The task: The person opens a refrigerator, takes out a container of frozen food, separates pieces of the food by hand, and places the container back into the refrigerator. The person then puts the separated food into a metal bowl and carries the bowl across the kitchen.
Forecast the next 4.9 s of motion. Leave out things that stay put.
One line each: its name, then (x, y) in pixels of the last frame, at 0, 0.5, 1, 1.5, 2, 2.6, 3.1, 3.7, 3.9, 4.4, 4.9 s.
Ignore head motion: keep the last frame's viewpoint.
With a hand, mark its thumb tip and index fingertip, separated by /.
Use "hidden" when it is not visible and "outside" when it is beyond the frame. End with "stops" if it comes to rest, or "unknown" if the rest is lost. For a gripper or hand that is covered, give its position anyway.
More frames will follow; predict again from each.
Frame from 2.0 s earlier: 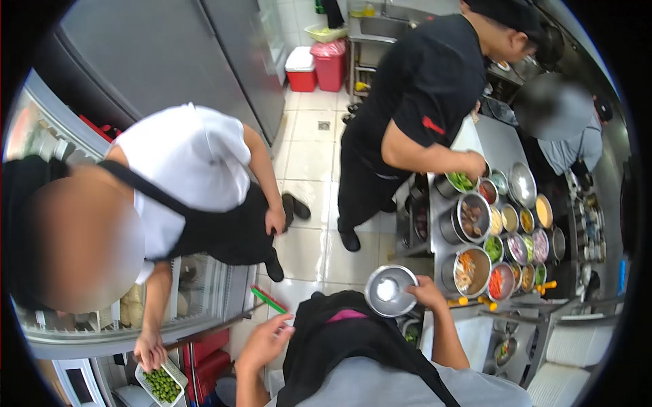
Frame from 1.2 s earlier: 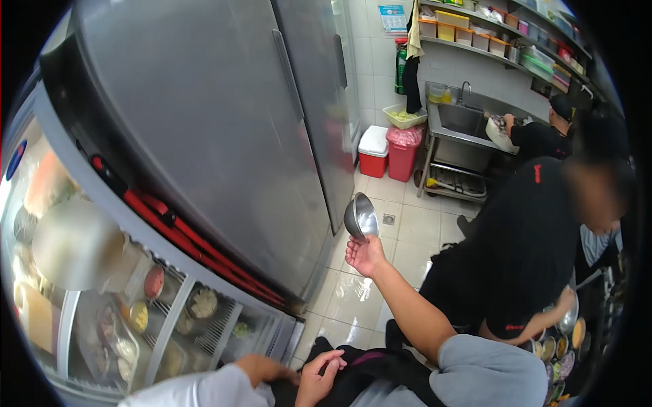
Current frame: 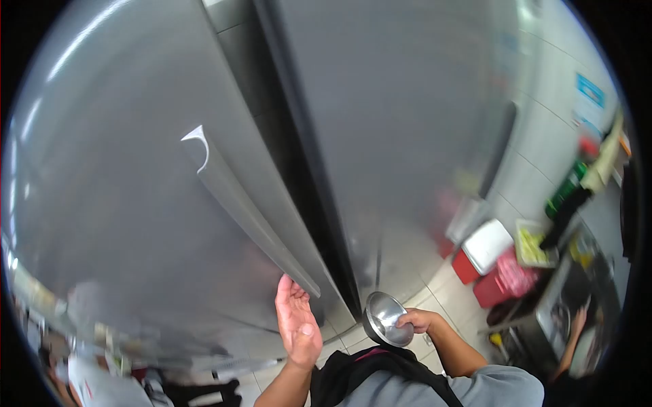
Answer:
small steel bowl: (387, 319) (374, 332) (326, 332) (169, 307) (166, 290) stops
gray refrigerator door: (143, 198) (99, 403) outside stops
clear plastic container of pale frozen food: hidden (287, 295) (287, 295) (287, 295) (287, 295) (287, 292) (286, 298) (291, 314) (295, 331) (301, 347) (307, 363)
clear plastic lid with a small label: hidden (284, 293) (284, 293) (284, 293) (284, 293) (285, 291) (283, 296) (287, 313) (290, 329) (296, 346) (302, 363)
left hand: (312, 322)/(285, 271) outside outside (182, 319)/(168, 328) (275, 310)/(282, 308) (271, 293)/(278, 297) (274, 299)/(280, 302) (286, 332)/(294, 335) (296, 364)/(304, 364) (323, 395)/(335, 401) (239, 348)/(244, 361)
right hand: (396, 322)/(384, 319) (394, 323)/(379, 324) (339, 325)/(330, 332) (306, 326)/(304, 334) (295, 300)/(293, 309) (306, 287)/(292, 301) (309, 292)/(293, 304) (306, 290)/(289, 300) (303, 290)/(284, 304) unknown

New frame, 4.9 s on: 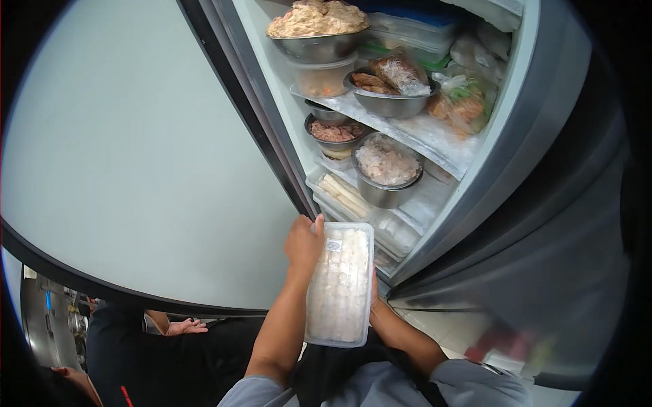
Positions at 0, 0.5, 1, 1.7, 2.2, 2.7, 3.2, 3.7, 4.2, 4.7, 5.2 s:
small steel bowl: (328, 114) (328, 114) (328, 114) (328, 114) (328, 114) (328, 114) (328, 114) (328, 114) (322, 113) (382, 144) (384, 145)
clear plastic container of pale frozen food: (339, 284) (337, 284) (339, 288) (362, 283) (360, 285) (357, 286) (353, 286) (351, 275) (356, 270) (355, 269) (357, 277)
clear plastic lid with a small label: (339, 283) (338, 282) (340, 278) (317, 224) (332, 219) (346, 197) stops
pale piece of frozen food: hidden hidden hidden (351, 252) (348, 252) (344, 252) (337, 253) (312, 145) (328, 136) (359, 175) (385, 147)
left hand: (321, 215)/(309, 225) (317, 212)/(304, 224) (312, 224)/(312, 223) (269, 227)/(261, 224) (293, 234)/(286, 225) (336, 207)/(337, 214) (333, 261)/(337, 245) (318, 151)/(317, 140) (332, 131)/(331, 114) (371, 163)/(375, 148) (353, 152)/(355, 134)
right hand: (375, 257)/(341, 252) (371, 258)/(340, 252) (373, 258)/(343, 252) (395, 262)/(369, 254) unknown

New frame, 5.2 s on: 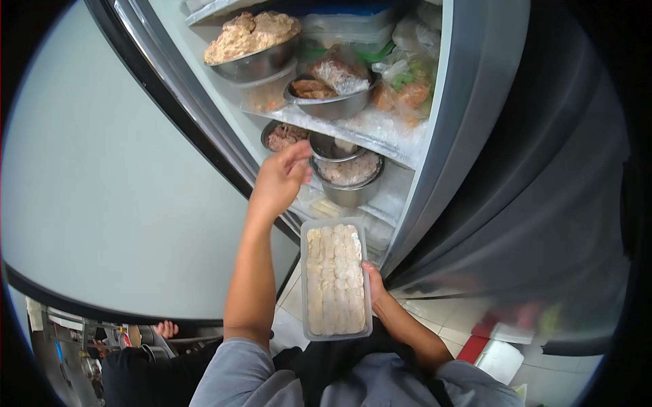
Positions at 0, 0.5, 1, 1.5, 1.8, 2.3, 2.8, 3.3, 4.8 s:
clear plastic container of pale frozen food: (336, 279) (326, 285) (320, 288) (321, 292) (319, 296) (320, 296) (321, 298) (324, 295) (337, 320)
left hand: (302, 161)/(303, 143) (314, 290)/(304, 263) (314, 253)/(299, 247) (305, 288)/(294, 262) (296, 289)/(287, 266) (309, 299)/(292, 276) (320, 301)/(290, 278) (322, 293)/(294, 275) (322, 297)/(315, 305)
right hand: (364, 260)/(339, 258) (349, 267)/(325, 264) (340, 273)/(320, 266) (340, 280)/(320, 267) (337, 284)/(315, 274) (338, 285)/(317, 269) (332, 284)/(320, 271) (336, 283)/(326, 269) (341, 316)/(341, 301)

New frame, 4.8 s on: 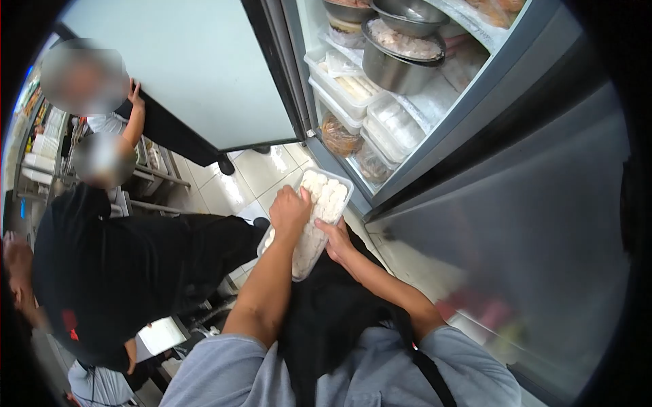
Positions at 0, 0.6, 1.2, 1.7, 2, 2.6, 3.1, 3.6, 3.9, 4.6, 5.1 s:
clear plastic container of pale frozen food: (309, 224) (310, 214) (305, 218) (301, 207) (298, 194) (291, 159) (309, 191) (303, 213) stops
left hand: (303, 187)/(292, 194) (299, 181)/(282, 184) (304, 217)/(279, 193) (393, 316)/(411, 289) unknown
right hand: (316, 219)/(322, 204) (315, 213)/(319, 196) (316, 215)/(315, 202) (318, 176)/(313, 165) unknown

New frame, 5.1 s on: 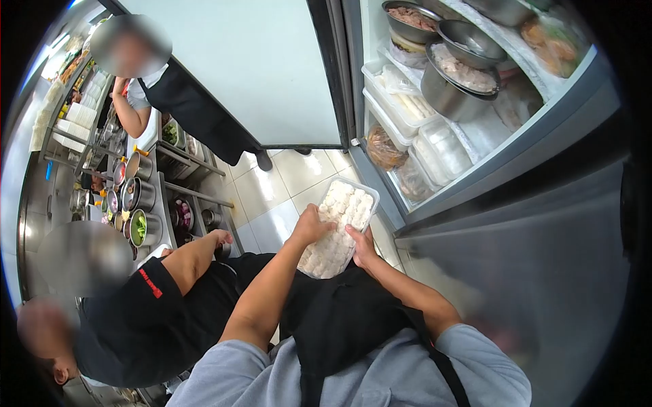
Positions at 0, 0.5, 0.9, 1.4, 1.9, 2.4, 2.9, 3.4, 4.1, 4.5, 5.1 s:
clear plastic container of pale frozen food: (337, 229) (341, 227) (335, 227) (335, 225) (335, 223) (337, 208) (344, 206) (343, 214) (328, 217) stops
left hand: (334, 225)/(317, 211) (341, 223)/(322, 209) (332, 227)/(314, 209) (330, 228)/(316, 211) (332, 226)/(329, 209) (337, 196)/(331, 177) (350, 174)/(340, 158) (350, 177)/(345, 163) (360, 177)/(346, 173) stops
right hand: (347, 224)/(351, 213) (353, 225)/(357, 212) (346, 225)/(349, 212) (346, 226)/(347, 208) (346, 224)/(347, 208) (350, 202)/(349, 190) (358, 197)/(355, 183) (358, 202)/(354, 189) (341, 210)/(336, 196) (334, 212)/(334, 200) (333, 210)/(335, 197)

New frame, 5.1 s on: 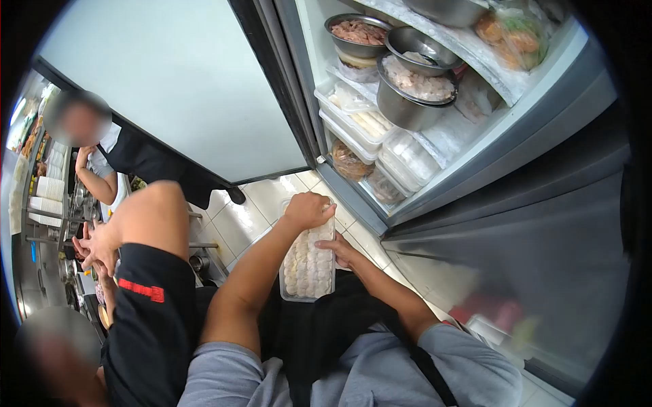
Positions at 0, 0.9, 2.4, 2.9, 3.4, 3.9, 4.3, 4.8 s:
clear plastic container of pale frozen food: (309, 250) (309, 255) (313, 255) (305, 231) (273, 225) (214, 205) (167, 217) (170, 317)
left hand: (334, 204)/(323, 205) (327, 208)/(320, 209) (316, 231)/(324, 216) (299, 198)/(305, 175) (258, 187)/(258, 164) (176, 174)/(168, 167) (159, 230)/(157, 230) (173, 331)/(174, 333)
right hand: (316, 242)/(314, 227) (316, 247)/(317, 235) (324, 248)/(317, 238) (319, 228)/(309, 212) (279, 212)/(269, 201) (217, 190)/(210, 185) (164, 202)/(161, 207) (152, 256)/(156, 257)

